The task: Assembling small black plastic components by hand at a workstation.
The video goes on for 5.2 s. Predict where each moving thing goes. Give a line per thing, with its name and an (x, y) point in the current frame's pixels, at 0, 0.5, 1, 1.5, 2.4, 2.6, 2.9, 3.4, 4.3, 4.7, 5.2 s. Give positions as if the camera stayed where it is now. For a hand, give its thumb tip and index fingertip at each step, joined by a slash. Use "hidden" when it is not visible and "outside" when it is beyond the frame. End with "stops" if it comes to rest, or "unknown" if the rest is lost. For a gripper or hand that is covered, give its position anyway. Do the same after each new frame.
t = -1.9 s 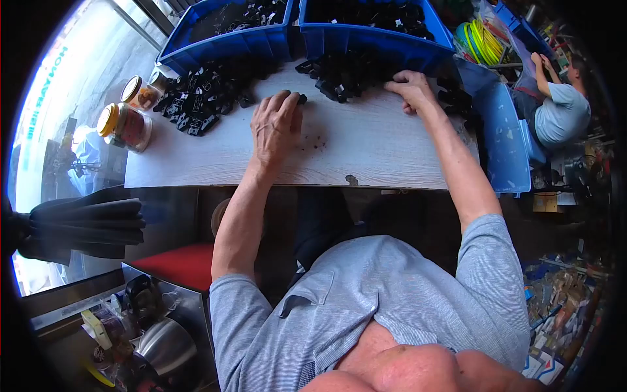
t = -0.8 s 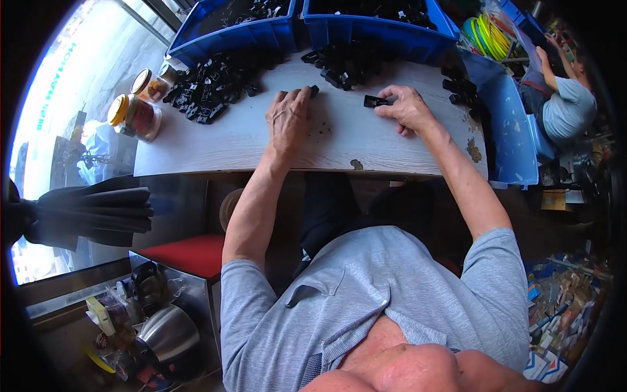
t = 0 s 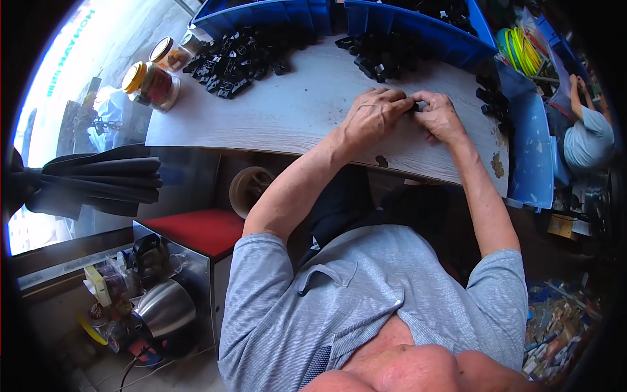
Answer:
black plastic insert: hidden hidden (313, 74) (318, 79) (327, 89) (345, 93) (390, 88) (387, 88) hidden hidden hidden
black plastic housing: hidden hidden hidden hidden (415, 86) (407, 91) (400, 94) (394, 96) (387, 106) (440, 87) hidden
black plastic insert: hidden hidden hidden (282, 74) (282, 74) (282, 74) (282, 74) (282, 74) (282, 74) (285, 70) (301, 78)
bunch of assembled black plastic parts: (493, 100) (493, 100) (493, 100) (493, 100) (493, 100) (493, 100) (493, 100) (493, 100) (493, 100) (493, 100) (506, 115)
left hand: (398, 110)/(413, 99) (318, 74)/(331, 57) (307, 77)/(311, 67) (313, 87)/(315, 73) (323, 97)/(319, 91) (345, 100)/(341, 91) (389, 94)/(391, 83) (382, 95)/(385, 82) (363, 120)/(379, 103) (285, 85)/(279, 69) (299, 87)/(296, 79)
right hand: (412, 115)/(409, 102) (411, 109)/(415, 101) (465, 76)/(468, 79) (407, 58)/(412, 62) (414, 90)/(416, 92) (408, 95)/(409, 96) (398, 101)/(399, 100) (388, 103)/(389, 105) (377, 115)/(375, 102) (437, 94)/(444, 88) (502, 103)/(509, 108)

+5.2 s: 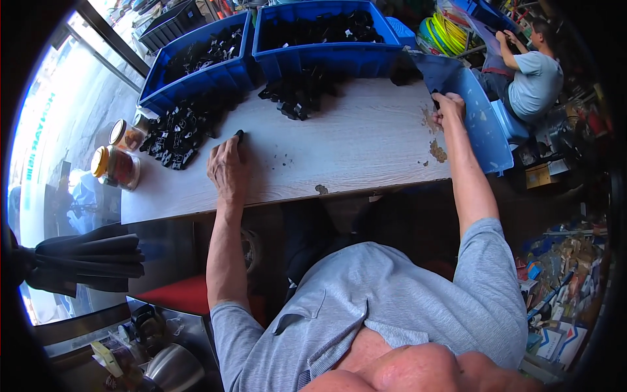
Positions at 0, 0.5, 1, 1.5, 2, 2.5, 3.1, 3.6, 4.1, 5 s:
black plastic insert: (238, 136) (252, 133) (253, 132) (251, 132) (250, 133) (251, 132) (251, 132) (252, 133) (248, 131) (331, 141)
black plastic housing: hidden hidden hidden hidden hidden hidden (340, 88) (351, 110) (348, 112) (342, 134)
left hand: (240, 144)/(235, 137) (247, 146)/(246, 134) (249, 145)/(249, 131) (250, 146)/(248, 133) (247, 148)/(247, 133) (247, 144)/(246, 132) (249, 141)/(248, 131) (251, 139)/(248, 129) (245, 137)/(242, 129) (324, 141)/(333, 130)
right hand: (431, 92)/(440, 94) (393, 77)/(409, 68) (437, 85)/(446, 95) (376, 78)/(381, 79) (392, 73)/(396, 73) (416, 73)/(421, 79) (334, 92)/(339, 90) (355, 112)/(361, 108) (351, 119)/(356, 112) (341, 141)/(339, 135)

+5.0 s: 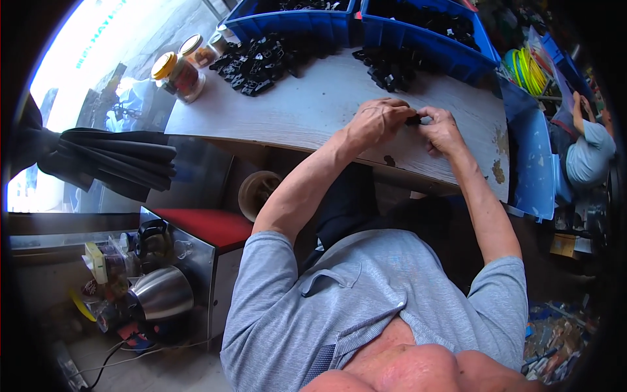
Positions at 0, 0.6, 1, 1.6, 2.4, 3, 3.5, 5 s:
black plastic housing: (418, 120) (418, 120) (410, 114) (484, 101) hidden hidden hidden hidden
black plastic insert: hidden hidden hidden (308, 91) (332, 100) (368, 107) (413, 112) hidden
black plastic housing: hidden hidden hidden hidden (438, 75) (434, 86) (421, 113) (431, 100)
black plastic insert: hidden hidden hidden (231, 94) (231, 94) (231, 94) (231, 94) (248, 92)
left hand: (401, 118)/(412, 112) (401, 128)/(416, 112) (268, 86)/(265, 75) (302, 91)/(309, 80) (323, 106)/(328, 94) (358, 114)/(363, 99) (406, 110)/(412, 101) (244, 99)/(244, 87)
right hand: (415, 125)/(414, 119) (416, 127)/(413, 117) (413, 122)/(418, 114) (485, 100)/(488, 103) (430, 76)/(435, 72) (433, 91)/(440, 85) (419, 122)/(419, 113) (431, 106)/(437, 105)

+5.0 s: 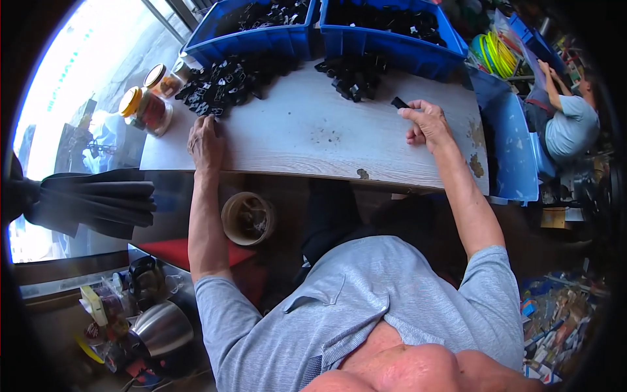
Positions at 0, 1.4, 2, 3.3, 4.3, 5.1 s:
black plastic insert: (215, 120) (290, 117) (303, 107) (340, 119) (376, 119) hidden
black plastic housing: hidden (398, 76) (395, 99) (385, 113) (390, 118) (390, 121)
left hand: (212, 127)/(210, 114) (284, 132)/(291, 114) (304, 113)/(310, 99) (338, 128)/(338, 111) (371, 124)/(377, 113) (376, 122)/(384, 112)
right hand: (401, 109)/(407, 106) (399, 73)/(402, 79) (398, 96)/(404, 100) (387, 117)/(389, 99) (385, 126)/(384, 121) (389, 131)/(385, 119)

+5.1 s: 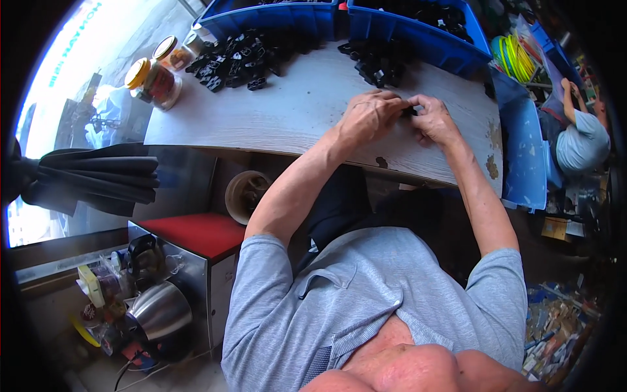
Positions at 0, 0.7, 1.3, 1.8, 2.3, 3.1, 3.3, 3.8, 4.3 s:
black plastic insert: (257, 83) (257, 83) (292, 88) (336, 92) (329, 90) (377, 83) (387, 88) (361, 104) (358, 105)
black plastic housing: hidden hidden hidden hidden (404, 78) (393, 97) (393, 99) (398, 107) (382, 107)
left hand: (397, 110)/(405, 101) (380, 112)/(392, 94) (285, 99)/(289, 84) (327, 102)/(332, 89) (325, 99)/(326, 85) (378, 90)/(376, 77) (384, 93)/(385, 82) (350, 110)/(360, 99) (349, 109)/(356, 100)
right hand: (408, 120)/(405, 108) (405, 117)/(404, 107) (473, 93)/(477, 93) (394, 70)/(402, 76) (410, 76)/(410, 79) (398, 99)/(395, 100) (393, 99)/(389, 97) (382, 107)/(384, 104) (367, 112)/(371, 96)

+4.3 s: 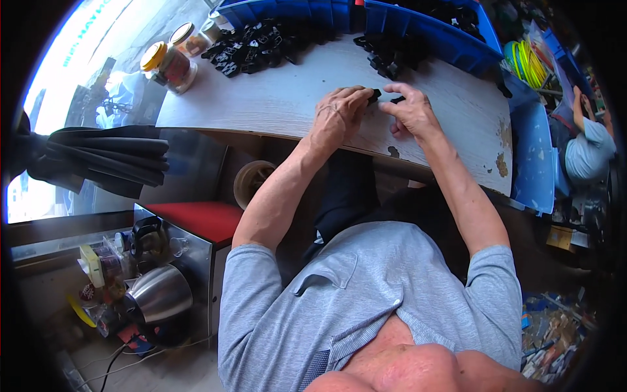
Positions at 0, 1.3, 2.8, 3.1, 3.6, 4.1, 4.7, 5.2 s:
black plastic housing: (397, 100) (466, 88) hidden hidden hidden hidden hidden hidden
black plastic housing: hidden (397, 99) (405, 101) (396, 99) (383, 97) (380, 96) (395, 103) (389, 100)
black plastic insert: hidden (266, 75) (327, 85) (327, 85) (333, 82) (363, 86) (390, 103) hidden
left hand: (364, 100)/(371, 91) (271, 78)/(261, 69) (389, 111)/(398, 98) (383, 105)/(388, 95) (323, 92)/(324, 79) (355, 91)/(362, 81) (377, 105)/(395, 97) (301, 62)/(303, 44)
right hand: (382, 104)/(386, 89) (463, 94)/(465, 93) (398, 104)/(403, 103) (394, 98)/(398, 98) (389, 107)/(392, 97) (389, 105)/(390, 95) (399, 110)/(394, 98) (392, 109)/(396, 100)

